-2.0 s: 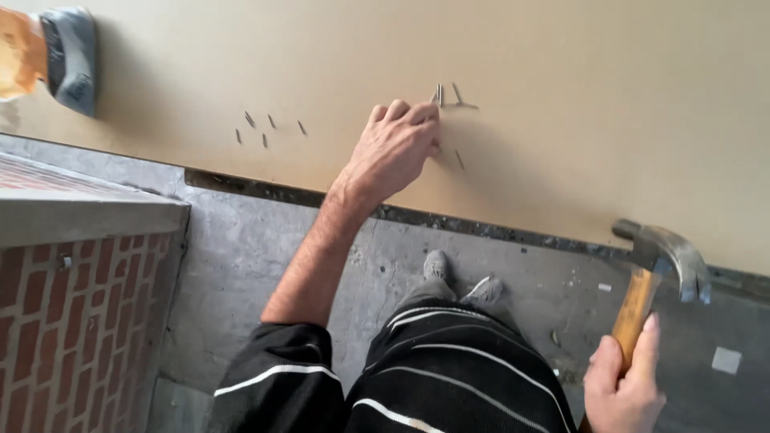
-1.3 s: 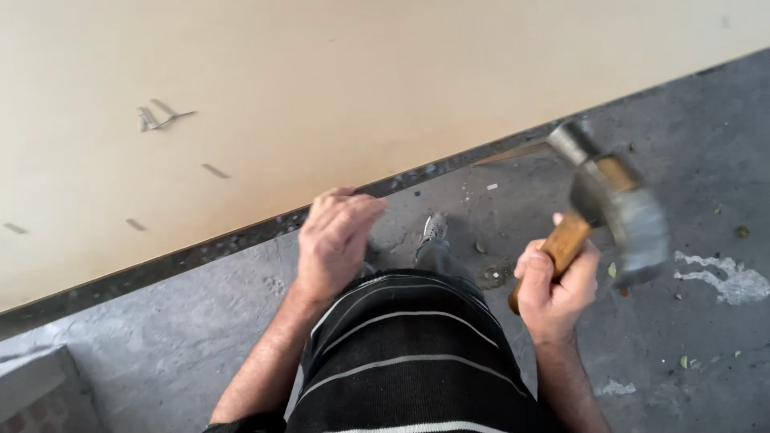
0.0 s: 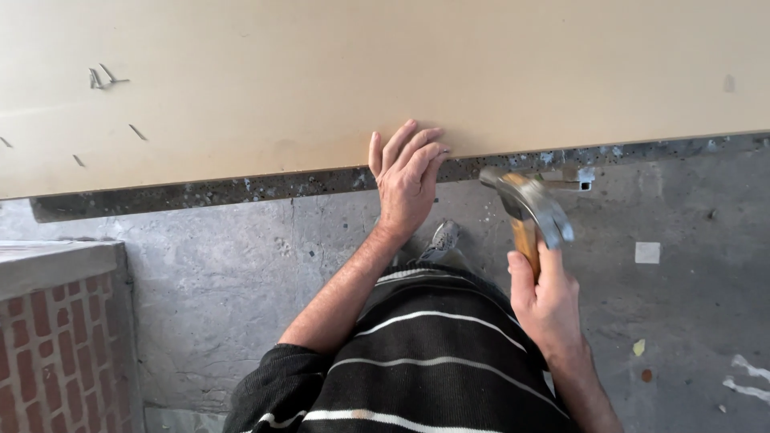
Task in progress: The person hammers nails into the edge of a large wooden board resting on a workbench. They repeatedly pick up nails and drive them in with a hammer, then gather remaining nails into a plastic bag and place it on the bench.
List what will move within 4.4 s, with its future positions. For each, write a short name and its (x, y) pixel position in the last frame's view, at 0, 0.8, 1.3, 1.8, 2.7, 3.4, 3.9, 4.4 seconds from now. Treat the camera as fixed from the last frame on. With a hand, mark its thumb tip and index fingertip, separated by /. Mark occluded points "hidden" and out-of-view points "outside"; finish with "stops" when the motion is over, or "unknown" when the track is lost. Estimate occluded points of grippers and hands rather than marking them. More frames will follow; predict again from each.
claw hammer with wooden handle: (526, 231) (493, 207) (484, 200) (504, 205) (540, 216) (521, 197) (472, 203) (468, 208)
left hand: (441, 158)/(442, 152) (440, 160)/(439, 151) (441, 162)/(441, 155) (445, 165)/(444, 153) (437, 166)/(443, 147) (436, 191)/(435, 168) (276, 184)/(265, 173) (198, 124)/(187, 110)
right hand: (515, 258)/(533, 234) (484, 237)/(494, 200) (483, 236)/(492, 199) (497, 244)/(509, 203) (516, 244)/(539, 211) (508, 216)/(526, 175) (472, 230)/(482, 195) (463, 240)/(476, 205)

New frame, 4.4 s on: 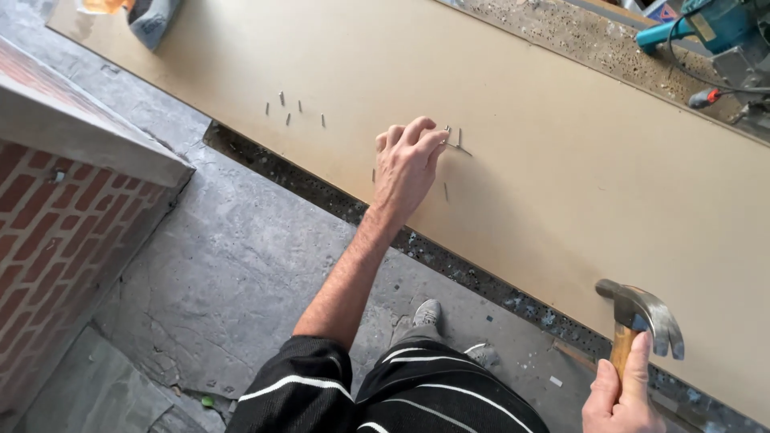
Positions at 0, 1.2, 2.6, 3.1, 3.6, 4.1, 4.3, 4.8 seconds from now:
claw hammer with wooden handle: (626, 339) (615, 359) (605, 374) (597, 378) (619, 361) (635, 329) (667, 347) (623, 322)
small steel nail: (446, 132) hidden hidden (583, 259) (589, 265) (589, 267) (592, 268) hidden
left hand: (442, 151)/(445, 137) (528, 203)/(537, 209) (576, 271)/(580, 265) (577, 262)/(580, 257) (579, 269)/(582, 260) (582, 272)/(583, 263) stops
right hand: (604, 364)/(640, 341) (592, 385)/(628, 358) (592, 406)/(620, 376) (583, 407)/(608, 381) (601, 387)/(631, 358) (618, 355)/(650, 327) (635, 367)/(677, 342) (604, 351)/(634, 328)

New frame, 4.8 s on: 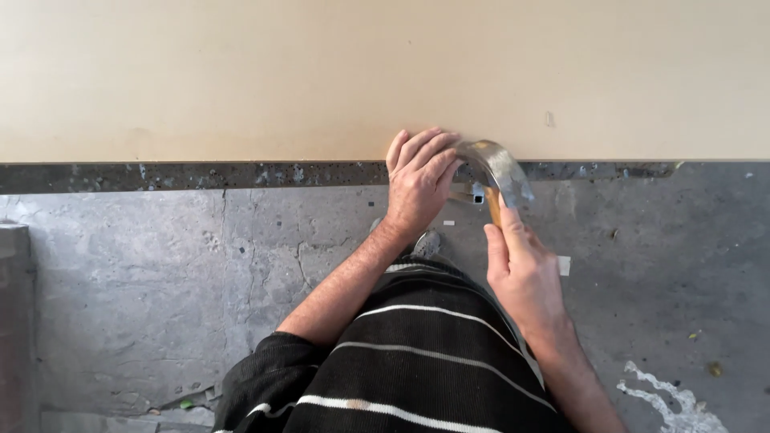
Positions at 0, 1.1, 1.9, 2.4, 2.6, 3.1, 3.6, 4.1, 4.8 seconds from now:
claw hammer with wooden handle: (496, 200) (501, 199) (524, 194) (464, 206) (422, 202) (379, 195) (348, 193) (352, 191) (333, 194)
left hand: (457, 165)/(455, 155) (444, 167)/(447, 139) (436, 183)/(444, 148) (377, 202)/(371, 181) (285, 184)/(275, 169) (106, 154)/(91, 145) (103, 139)/(78, 138) (104, 137)/(85, 146) (101, 119)/(83, 116)
right hand: (489, 235)/(506, 202) (498, 227)/(514, 196) (511, 215)/(534, 174) (458, 231)/(469, 186) (420, 230)/(428, 183) (384, 223)/(386, 187) (350, 222)/(354, 181) (357, 223)/(358, 178) (336, 224)/(337, 185)

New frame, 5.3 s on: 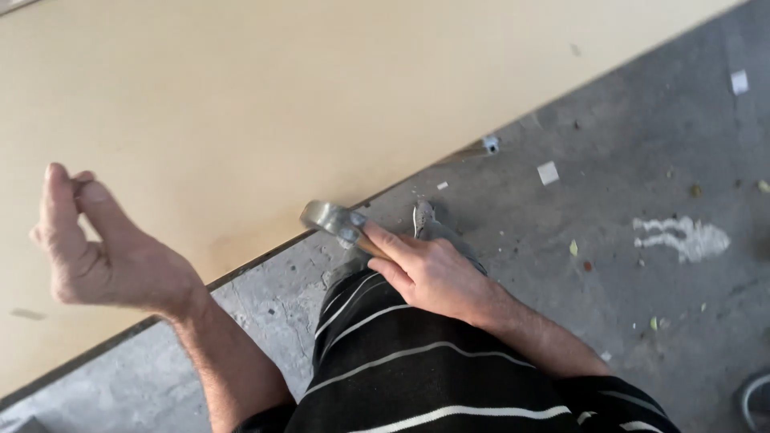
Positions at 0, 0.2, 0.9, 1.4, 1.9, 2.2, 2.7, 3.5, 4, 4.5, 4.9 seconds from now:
claw hammer with wooden handle: (355, 236) (411, 228) (447, 235) (468, 230) (508, 207) (469, 204) (491, 204) (464, 211) (460, 211) (445, 200) (450, 199)
small steel nail: (75, 180) hidden hidden hidden (427, 193) (401, 185) (361, 173) (382, 169) stops
left hand: (79, 179)/(56, 170) (234, 140)/(226, 134) (405, 214)/(402, 207) (418, 211)/(411, 198) (427, 200)/(423, 191) (376, 196)/(369, 189) (364, 181)/(361, 170) (378, 179)/(373, 166) (379, 176)/(372, 166) stops
right hand: (373, 266)/(367, 220) (420, 267)/(416, 222) (462, 265)/(460, 250) (475, 258)/(479, 244) (513, 242)/(520, 237) (473, 229)/(474, 219) (491, 234)/(492, 224) (468, 242)/(468, 227) (463, 241)/(464, 219) (445, 227)/(450, 195) (449, 229)/(457, 200)

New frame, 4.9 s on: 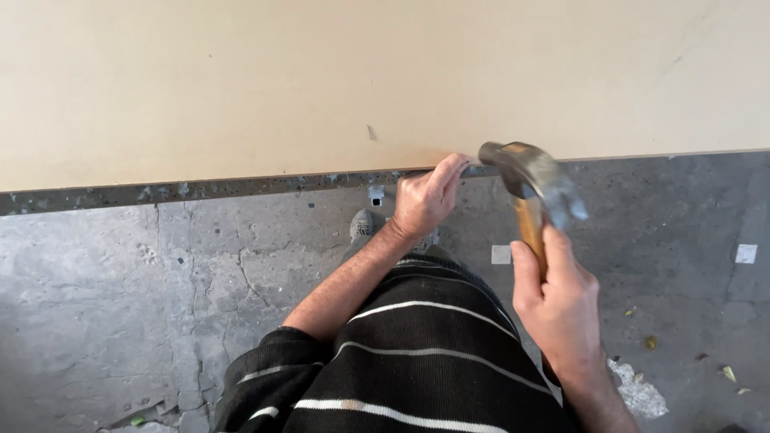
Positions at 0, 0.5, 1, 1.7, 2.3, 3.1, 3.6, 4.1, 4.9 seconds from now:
claw hammer with wooden handle: (531, 216) (590, 241) (568, 245) (556, 235) (537, 212) (440, 242) (376, 262) (277, 273) (290, 259)
small steel nail: outside outside outside outside outside outside outside outside (16, 257)
left hand: (463, 168)/(463, 155) (447, 176)/(445, 149) (440, 174)/(452, 151) (442, 174)/(455, 153) (461, 206)/(466, 173) (384, 243)/(389, 227) (273, 292)/(264, 281) (102, 318)/(87, 312) (46, 270)/(56, 256)
right hand: (513, 244)/(536, 220) (552, 257)/(576, 233) (537, 250)/(555, 235) (522, 246)/(542, 237) (519, 235)/(540, 232) unknown

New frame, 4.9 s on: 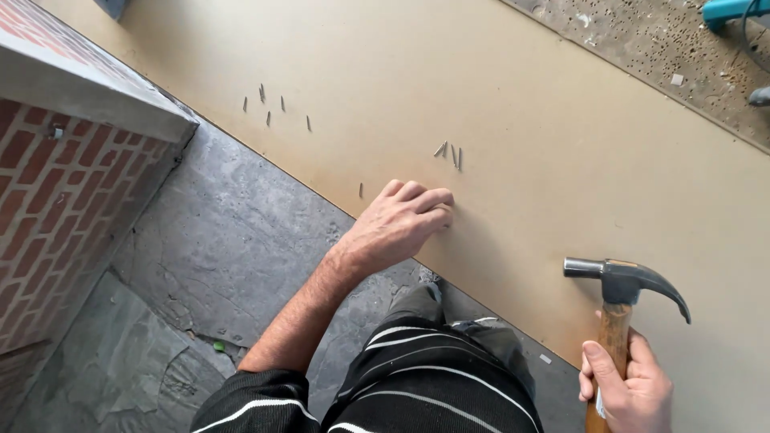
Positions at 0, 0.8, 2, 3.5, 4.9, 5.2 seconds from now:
claw hammer with wooden handle: (615, 331) (619, 324) outside outside outside outside
small steel nail: (448, 218) hidden hidden outside outside outside
left hand: (428, 230)/(442, 223) (428, 202)/(443, 185) (686, 413)/(710, 415) outside outside outside
right hand: (592, 348)/(596, 322) (594, 345)/(600, 319) outside outside outside outside

